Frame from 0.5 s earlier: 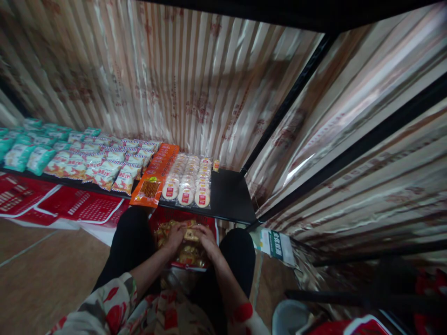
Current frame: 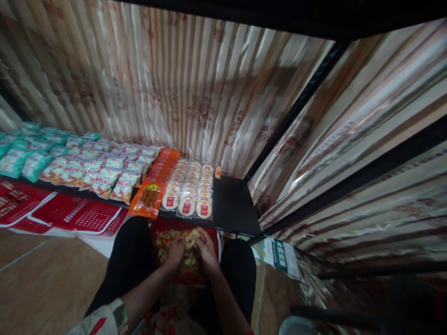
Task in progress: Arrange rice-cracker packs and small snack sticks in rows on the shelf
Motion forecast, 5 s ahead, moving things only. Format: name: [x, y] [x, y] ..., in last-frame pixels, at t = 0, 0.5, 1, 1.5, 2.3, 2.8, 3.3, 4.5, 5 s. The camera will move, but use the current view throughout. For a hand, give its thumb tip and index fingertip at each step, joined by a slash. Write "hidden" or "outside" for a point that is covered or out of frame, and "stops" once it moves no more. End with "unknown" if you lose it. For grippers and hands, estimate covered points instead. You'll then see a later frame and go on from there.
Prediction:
small yellow wrapped snack stick: [193, 237] [203, 235] [216, 227] [221, 217] [225, 209] [228, 205] [229, 203] [225, 181] [221, 175]
right hand: [193, 236]/[196, 228] [206, 238]/[206, 227] [217, 228]/[218, 220] [221, 219]/[226, 218] [227, 214]/[228, 212] [229, 209]/[229, 209] [230, 207]/[230, 208] [225, 187]/[225, 189] [222, 185]/[222, 184]

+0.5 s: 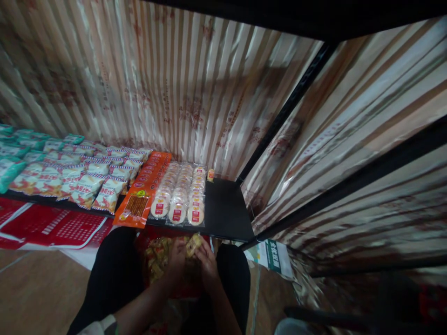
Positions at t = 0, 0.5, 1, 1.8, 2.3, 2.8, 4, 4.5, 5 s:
small yellow wrapped snack stick: [193, 245] [207, 235] [213, 224] [217, 215] [220, 210] [221, 208] [217, 185] [214, 178] [212, 177]
right hand: [196, 248]/[197, 235] [208, 236]/[210, 227] [213, 227]/[218, 225] [219, 220]/[220, 217] [221, 215]/[222, 214] [222, 213]/[223, 213] [218, 190]/[217, 192] [215, 188]/[214, 187] [214, 187]/[212, 185]

